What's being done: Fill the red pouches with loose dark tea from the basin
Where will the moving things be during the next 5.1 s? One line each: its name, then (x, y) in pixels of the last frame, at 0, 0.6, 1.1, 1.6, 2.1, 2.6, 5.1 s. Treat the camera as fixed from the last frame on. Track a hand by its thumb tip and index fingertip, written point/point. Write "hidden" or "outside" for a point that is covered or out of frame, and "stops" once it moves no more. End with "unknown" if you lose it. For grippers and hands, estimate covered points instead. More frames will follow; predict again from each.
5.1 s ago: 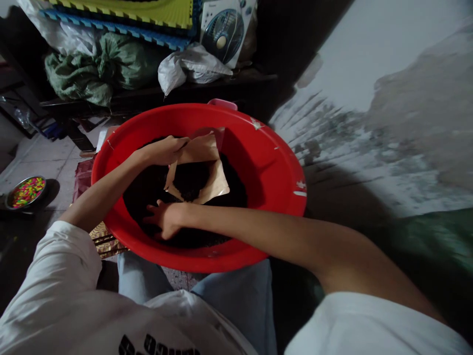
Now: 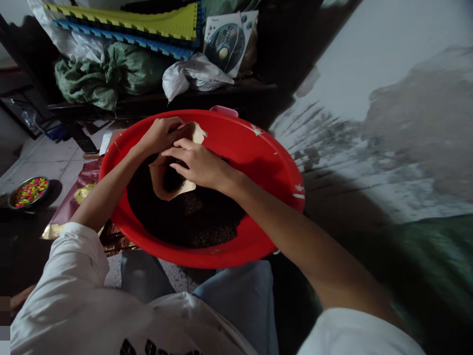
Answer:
red tea pouch with gold label: (174, 168) (170, 161) (170, 161) (171, 159) (187, 167) (186, 167) (199, 105)
handful of loose dark tea: hidden hidden (180, 230) (164, 223) (172, 171) (189, 157) hidden
left hand: (187, 124)/(183, 134) (186, 123)/(181, 134) (187, 124)/(183, 134) (189, 129)/(190, 134) (193, 134)/(195, 137) (193, 133)/(193, 129) (171, 101)/(162, 112)
right hand: (173, 164)/(160, 159) (188, 245)/(168, 231) (194, 240)/(168, 230) (175, 231)/(150, 224) (170, 182)/(154, 170) (182, 163)/(175, 157) (247, 90)/(238, 96)

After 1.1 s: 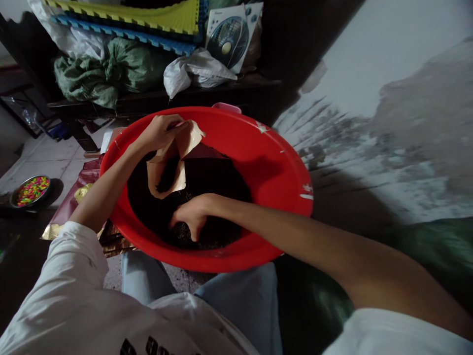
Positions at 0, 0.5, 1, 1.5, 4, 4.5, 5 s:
red tea pouch with gold label: (171, 160) (172, 158) (189, 165) (188, 166) (202, 100) (226, 137) (217, 140)
handful of loose dark tea: (182, 231) (165, 223) (173, 170) (191, 156) hidden hidden hidden
left hand: (189, 121)/(185, 131) (192, 126)/(192, 131) (196, 131)/(197, 134) (195, 130)/(195, 126) (173, 97)/(163, 109) (201, 132)/(193, 129) (181, 131)/(184, 132)
right hand: (196, 241)/(169, 230) (176, 232)/(150, 225) (171, 181)/(155, 168) (184, 161)/(177, 156) (253, 84)/(243, 91) unknown

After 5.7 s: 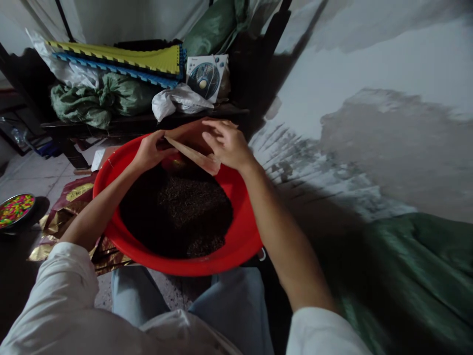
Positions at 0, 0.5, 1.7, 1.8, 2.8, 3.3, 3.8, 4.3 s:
red tea pouch with gold label: (189, 151) (181, 159) (184, 166) (185, 165) (180, 173) (180, 173) (177, 172) (181, 167)
left hand: (177, 149)/(168, 146) (168, 127)/(161, 135) (181, 139)/(175, 143) (182, 140)/(176, 144) (160, 127)/(153, 134) (159, 127)/(154, 132) (168, 134)/(155, 133) (165, 126)/(151, 130)
right hand: (200, 138)/(195, 122) (201, 134)/(201, 133) (184, 138)/(194, 139) (184, 137)/(196, 138) (187, 139)/(190, 141) (188, 137)/(191, 138) (183, 140)/(184, 141) (195, 134)/(201, 134)

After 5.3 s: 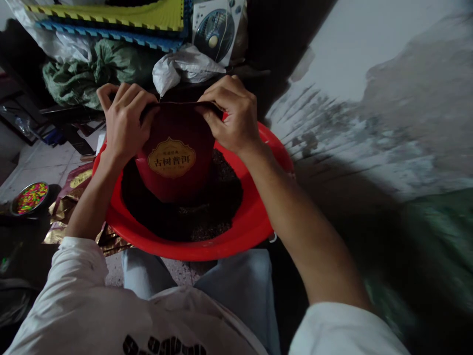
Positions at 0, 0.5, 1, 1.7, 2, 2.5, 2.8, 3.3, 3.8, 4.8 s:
left hand: (164, 112)/(157, 109) (173, 113)/(168, 112) (184, 121)/(169, 118) (149, 108)/(133, 104) (146, 115)/(134, 113) (144, 112)/(138, 110) (146, 110)/(140, 107) (148, 113)/(143, 111) (152, 113)/(146, 114) (165, 120)/(171, 115)
right hand: (192, 110)/(193, 110) (184, 114)/(187, 114) (174, 115)/(184, 115) (209, 97)/(216, 97) (213, 97)/(215, 102) (210, 99)/(213, 102) (212, 99)/(216, 102) (209, 101)/(212, 102) (213, 102)/(209, 109) (193, 112)/(187, 112)

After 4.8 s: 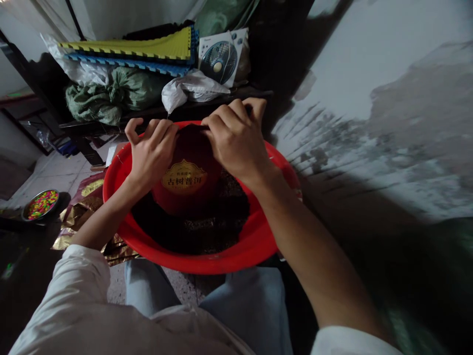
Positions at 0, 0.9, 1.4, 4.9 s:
red tea pouch with gold label: (87, 192) (87, 192) (87, 192) (59, 171)
left hand: (175, 136)/(181, 132) (187, 142)/(185, 140) (185, 138)/(183, 140) (50, 194)/(31, 179)
right hand: (201, 130)/(195, 129) (195, 135)/(190, 142) (195, 136)/(197, 139) (190, 228)/(179, 214)

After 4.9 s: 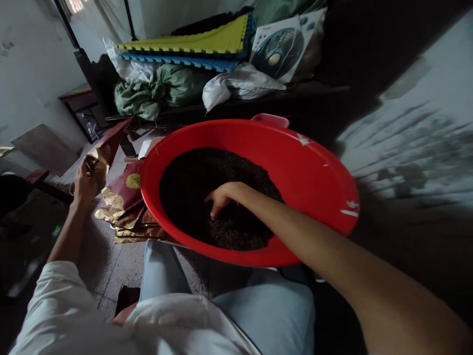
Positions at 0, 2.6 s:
right hand: (214, 222)/(205, 207) (246, 180)/(243, 171)

